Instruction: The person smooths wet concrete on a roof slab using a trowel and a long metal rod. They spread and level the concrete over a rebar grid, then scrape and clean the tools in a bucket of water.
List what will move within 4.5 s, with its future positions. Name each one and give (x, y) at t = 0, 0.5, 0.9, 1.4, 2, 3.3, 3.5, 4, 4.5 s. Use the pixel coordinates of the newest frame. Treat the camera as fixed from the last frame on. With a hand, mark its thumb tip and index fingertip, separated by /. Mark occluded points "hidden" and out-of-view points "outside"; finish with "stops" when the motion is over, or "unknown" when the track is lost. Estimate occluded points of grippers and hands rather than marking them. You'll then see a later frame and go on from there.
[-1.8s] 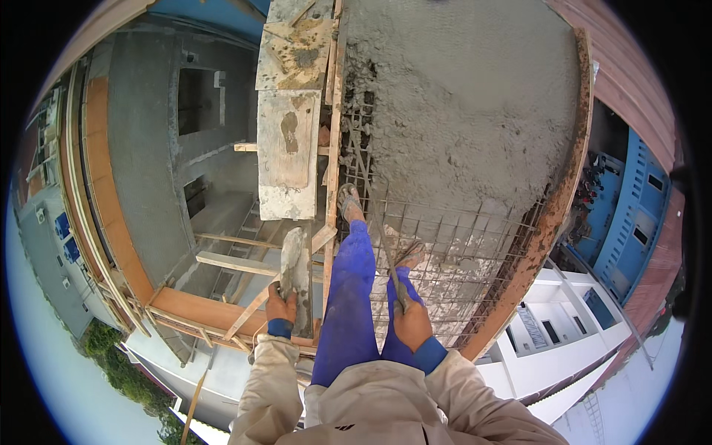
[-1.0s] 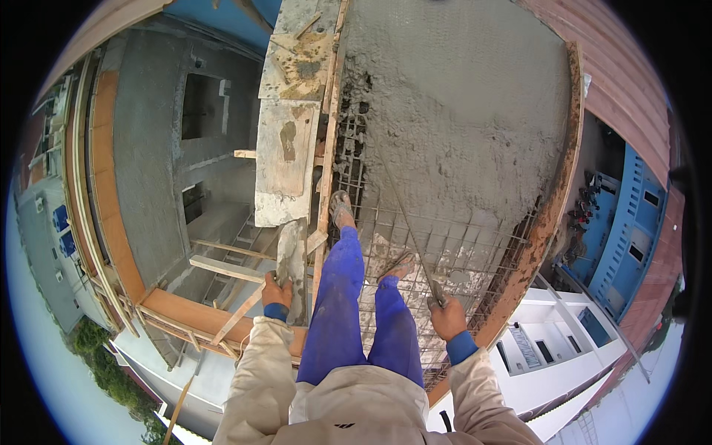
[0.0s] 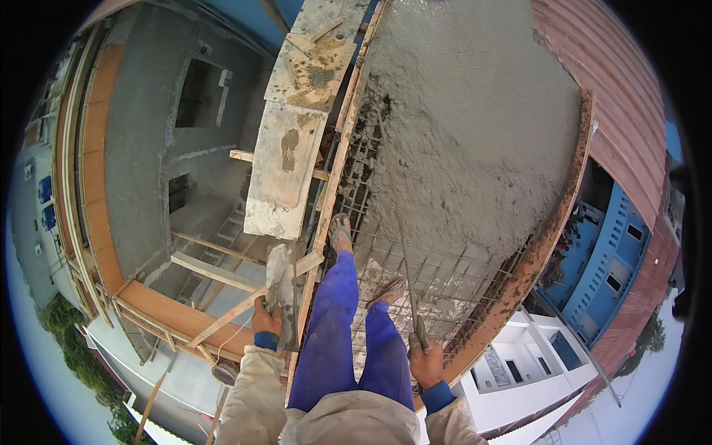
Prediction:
rectangular concrete float: (281, 290) (287, 275) (289, 279) (308, 285) (391, 307) (456, 296) (457, 332) (423, 373) (383, 366)
long metal rebar rod: (407, 273) (381, 245) (389, 217) (425, 366) (452, 381) (387, 434) (419, 435) (476, 410) (501, 372)
left hand: (279, 306)/(265, 296) (283, 297)/(269, 286) (280, 296)/(262, 282) (298, 300)/(283, 279) (377, 323)/(382, 303) (454, 303)/(468, 280) (457, 338)/(472, 318) (418, 389)/(424, 373) (380, 377)/(374, 362)
right hand: (412, 327)/(411, 333) (384, 313)/(385, 304) (374, 251)/(374, 259) (407, 403)/(409, 395) (405, 399)/(405, 397) (331, 419)/(327, 417) (364, 431)/(362, 427) (447, 407)/(442, 406) (490, 368)/(485, 367)

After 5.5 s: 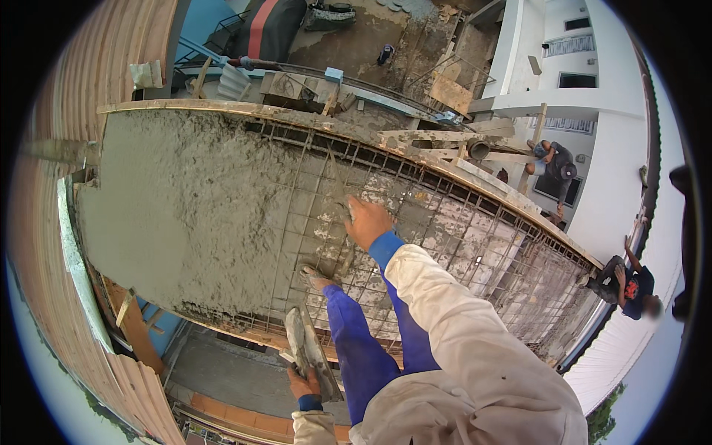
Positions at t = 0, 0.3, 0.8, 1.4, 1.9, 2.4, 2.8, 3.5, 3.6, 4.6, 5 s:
rectangular concrete float: (308, 350) (324, 305) (345, 243) (318, 195) (239, 243) (275, 230) (229, 270) (221, 277) (215, 292) (195, 241) (204, 287)
long metal rebar rod: (340, 191) (348, 204) (341, 192) (333, 176) stops
left hand: (311, 366)/(292, 362) (331, 330)/(309, 324) (358, 296)/(332, 288) (343, 301)/(338, 292) (299, 281)/(297, 280) (295, 279)/(299, 282) (301, 284)/(305, 287) (295, 279)/(299, 280) stops
right hand: (343, 220)/(348, 194) (362, 257)/(369, 237) (342, 251)/(357, 242) (289, 204)/(303, 204) (221, 261)/(225, 251) (246, 251)/(255, 244) (213, 289)/(217, 281) (207, 298)/(210, 291) (201, 309)/(204, 300) (187, 267)/(187, 258) (196, 302)/(189, 294)

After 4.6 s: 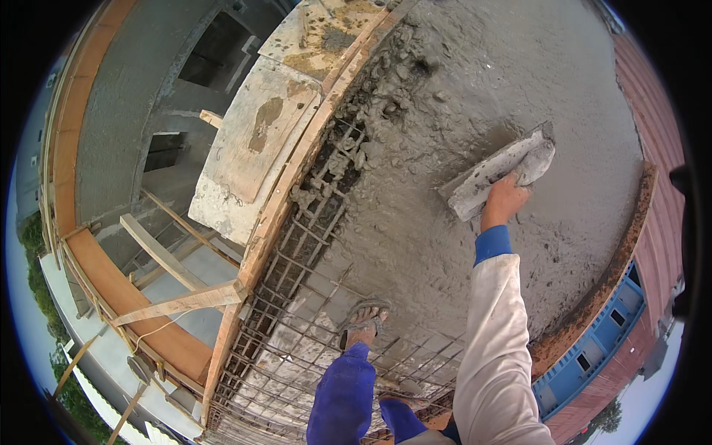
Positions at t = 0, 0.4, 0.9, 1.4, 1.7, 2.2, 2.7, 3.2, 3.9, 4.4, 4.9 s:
rectangular concrete float: (500, 170) (400, 99) (531, 221) (469, 274) (535, 291) (502, 245) (549, 314) (512, 363) (473, 340) stops
long metal rebar rod: (496, 435) (496, 435) (496, 435) (496, 435) (496, 435) (496, 435) (496, 435) (496, 435) (496, 435) outside outside
left hand: (376, 317)/(368, 309) (375, 318)/(369, 309) (378, 319)/(372, 309) (419, 384)/(417, 372) (428, 435)/(426, 425) (424, 436)/(420, 428) (427, 433)/(428, 422) (422, 425)/(423, 413) (369, 421)/(370, 407) (434, 406)/(427, 399) (472, 442)/(469, 443)
right hand: (506, 168)/(514, 176) (412, 102)/(434, 94) (522, 239)/(543, 229) (468, 290)/(474, 273) (530, 304)/(539, 295) (500, 268)/(511, 251) (544, 317)/(554, 314) (508, 364)/(516, 365) (398, 379)/(396, 384) (461, 434)/(461, 426) outside

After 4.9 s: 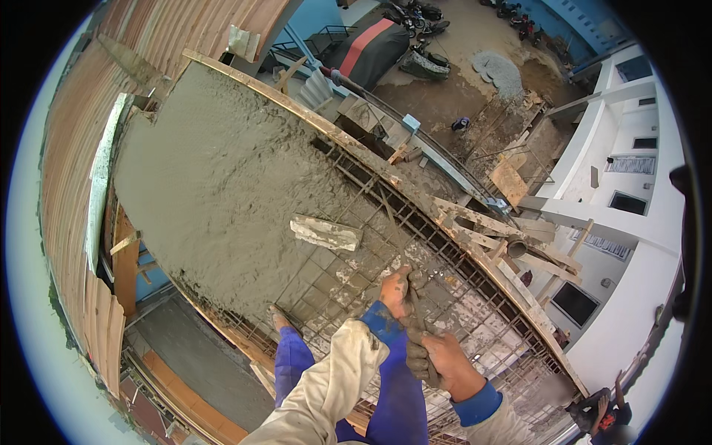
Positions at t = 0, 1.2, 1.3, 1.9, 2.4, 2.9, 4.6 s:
long metal rebar rod: (403, 261) (290, 204) (281, 185) (359, 307) (399, 219) (400, 215) (351, 192)
left hand: (405, 267)/(413, 269) (334, 228)/(333, 233) (324, 206)/(325, 215) (380, 349)/(388, 357) (322, 313)/(328, 314) (366, 322)/(370, 320) (304, 326)/(309, 323)
right hand: (413, 338)/(408, 334) (306, 282)/(303, 278) (291, 243)/(287, 242) (360, 440)/(373, 429) (435, 277)/(439, 275) (422, 266)/(427, 267) (297, 195)/(295, 188)

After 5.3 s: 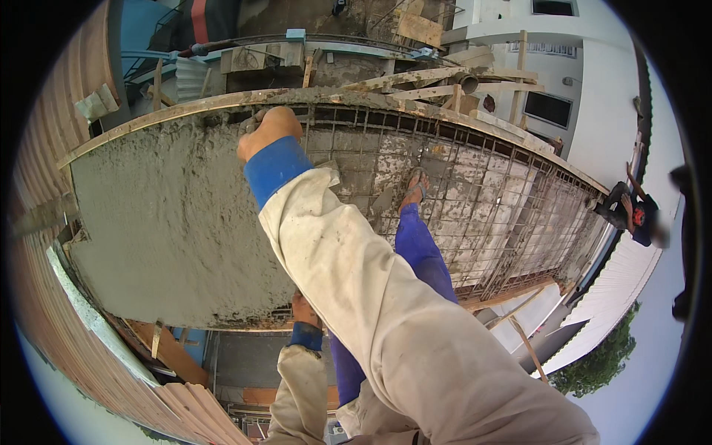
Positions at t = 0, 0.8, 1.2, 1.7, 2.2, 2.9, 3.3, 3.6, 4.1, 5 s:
long metal rebar rod: (258, 120) (287, 137) stops
small pointed trowel: (379, 205) (379, 205) (379, 205) (372, 212) (381, 201) (389, 93) (350, 93) (329, 79) (349, 65) (317, 86)
left hand: (301, 288)/(309, 277) (271, 153)/(259, 148) (343, 154)/(322, 146) (361, 88)/(346, 79) (370, 89)/(355, 88) (370, 100)/(358, 97) (380, 106)/(363, 101) (385, 106)/(365, 100) (384, 105)/(367, 100) (312, 66)/(289, 63)
right hand: (279, 130)/(270, 127) (370, 192)/(365, 198) (392, 228)/(395, 235) (367, 233)/(376, 231) (382, 224)/(391, 220) (418, 87)/(414, 79) (375, 97)/(375, 85) (353, 83)/(350, 79) (357, 87)/(357, 84) (343, 94)/(338, 86)

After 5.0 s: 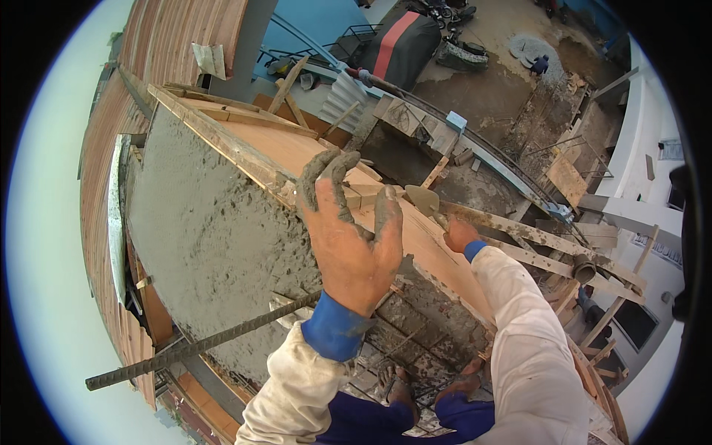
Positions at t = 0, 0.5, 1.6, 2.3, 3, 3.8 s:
small pointed trowel: (427, 204) (400, 119) (394, 149) (451, 222) (473, 255) (506, 229)
left hand: (388, 205)/(346, 174) (244, 144)/(227, 162) (239, 151)/(238, 169) (237, 144)/(226, 158) (308, 111)/(285, 108) (307, 357)/(294, 327)
right hand: (448, 237)/(450, 221) (402, 150)/(415, 145) (392, 174)/(400, 174) (468, 262)/(473, 254) (488, 269)/(495, 269) (503, 264)/(506, 256)

